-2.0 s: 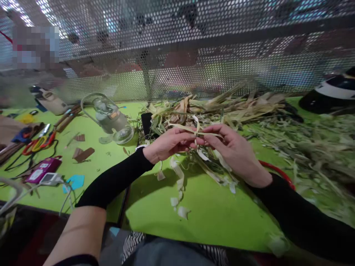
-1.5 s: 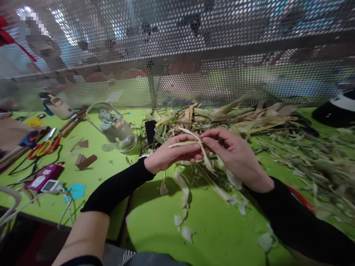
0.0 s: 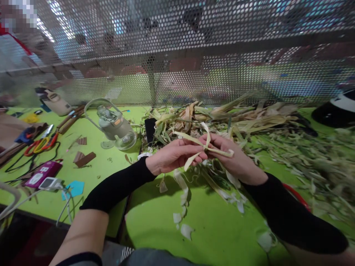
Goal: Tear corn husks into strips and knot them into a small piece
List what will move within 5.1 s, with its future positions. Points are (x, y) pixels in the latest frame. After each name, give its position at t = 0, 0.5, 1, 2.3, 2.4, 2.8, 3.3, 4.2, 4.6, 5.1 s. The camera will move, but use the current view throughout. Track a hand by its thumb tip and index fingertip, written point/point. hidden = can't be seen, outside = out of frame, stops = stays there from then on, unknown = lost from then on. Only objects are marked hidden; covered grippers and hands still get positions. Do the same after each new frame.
knotted corn husk strips: (206, 148) (197, 137) (200, 143) (195, 140) (197, 144) (204, 146) (198, 142) (201, 144) (203, 143) (195, 145)
left hand: (207, 147)/(206, 146) (203, 136)/(195, 136) (208, 147)/(201, 142) (203, 139)/(196, 139) (205, 142)/(196, 141) (213, 150)/(203, 148) (205, 145)/(196, 142) (215, 153)/(204, 153) (213, 145)/(203, 150) (211, 149)/(200, 153)
right hand: (195, 145)/(200, 147) (207, 149)/(195, 148) (205, 139)/(202, 142) (208, 145)/(197, 138) (209, 147)/(197, 144) (209, 144)/(212, 150) (201, 148)/(199, 150) (202, 143)/(201, 145) (202, 143)/(199, 134) (200, 146)/(191, 145)

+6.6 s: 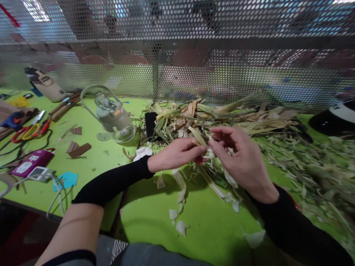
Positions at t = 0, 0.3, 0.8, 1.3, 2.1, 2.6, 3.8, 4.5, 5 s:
knotted corn husk strips: (205, 144) (202, 145) (203, 153) (209, 159) (209, 162) (208, 156) (212, 151) (229, 165) (204, 164)
left hand: (209, 147)/(202, 158) (208, 152)/(200, 162) (211, 155)/(209, 161) (208, 166)/(215, 162) (210, 167)/(214, 167) (211, 160)/(211, 158) (211, 153)/(207, 146) (217, 176)/(221, 163) (212, 164)/(204, 165)
right hand: (208, 139)/(206, 135) (203, 146)/(201, 145) (211, 153)/(206, 155) (212, 156)/(211, 161) (210, 160)/(209, 165) (211, 151)/(208, 154) (214, 132)/(212, 143) (232, 146)/(232, 156) (204, 157)/(204, 159)

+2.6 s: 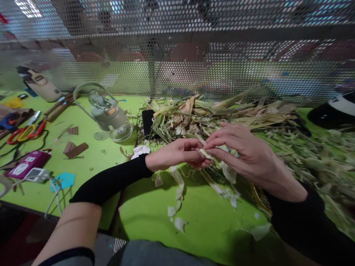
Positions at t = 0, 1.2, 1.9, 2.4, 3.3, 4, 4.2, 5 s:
knotted corn husk strips: (205, 152) (209, 147) (226, 161) (201, 161) (194, 153) (192, 150) (194, 149) (195, 160)
left hand: (208, 156)/(208, 154) (208, 149)/(204, 142) (214, 173)/(218, 159) (209, 160)/(202, 162) (190, 144)/(194, 147) (196, 150)/(196, 145) (196, 151)/(198, 145) (201, 166)/(199, 162)
right hand: (208, 147)/(205, 150) (211, 127)/(209, 139) (229, 141)/(229, 152) (201, 153)/(201, 155) (197, 156)/(199, 155) (183, 166)/(190, 176) (191, 154)/(198, 166) (196, 155)/(196, 155)

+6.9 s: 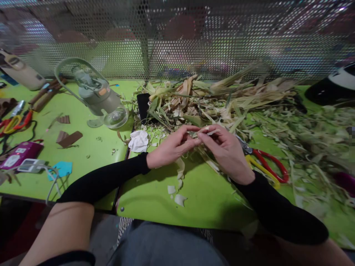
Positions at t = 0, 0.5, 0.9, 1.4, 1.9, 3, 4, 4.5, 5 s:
knotted corn husk strips: (200, 133) (201, 143) (195, 137) (194, 136) (197, 136) (205, 149) (200, 138) (201, 143) (197, 138)
left hand: (205, 138)/(201, 132) (210, 151)/(202, 152) (201, 139)/(199, 141) (199, 138)/(196, 140) (197, 133)/(195, 135) (209, 152)/(204, 158) (203, 138)/(198, 138) (206, 146)/(199, 140) (200, 139)/(192, 150)
right hand: (194, 134)/(196, 136) (197, 131)/(201, 136) (198, 128)/(201, 134) (193, 134)/(198, 143) (200, 136)/(208, 146) (196, 135)/(201, 144) (200, 130)/(199, 134) (201, 128)/(201, 134) (198, 131)/(199, 137)

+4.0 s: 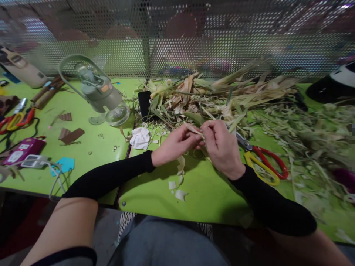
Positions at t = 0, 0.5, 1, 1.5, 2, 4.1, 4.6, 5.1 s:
knotted corn husk strips: (201, 134) (202, 139) (198, 134) (197, 133) (198, 130) (200, 138) (193, 133) (189, 130)
left hand: (204, 135)/(199, 134) (206, 142)/(200, 137) (201, 135)/(193, 147) (194, 133)/(190, 141) (198, 133)/(192, 143) (201, 141)/(200, 136) (195, 129)/(197, 128) (193, 128)/(192, 127)
right hand: (201, 126)/(200, 131) (202, 125)/(202, 131) (199, 128)/(199, 134) (192, 135)/(191, 132) (197, 130)/(198, 134) unknown

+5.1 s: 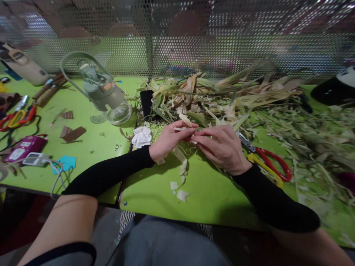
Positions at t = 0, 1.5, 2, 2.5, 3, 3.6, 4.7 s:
knotted corn husk strips: (192, 130) (191, 130) (199, 131) (199, 131) (199, 131) (195, 132) (204, 143)
left hand: (197, 128)/(195, 127) (194, 129)/(194, 127) (209, 146)/(201, 138) (202, 129)/(197, 136) (206, 132)/(197, 139) (205, 138)/(200, 138) (203, 145)/(206, 150)
right hand: (195, 139)/(190, 141) (196, 137)/(192, 138) (197, 134)/(194, 134) (200, 128)/(204, 132) (200, 130)/(199, 130) (200, 135)/(194, 134) (206, 137)/(199, 139)

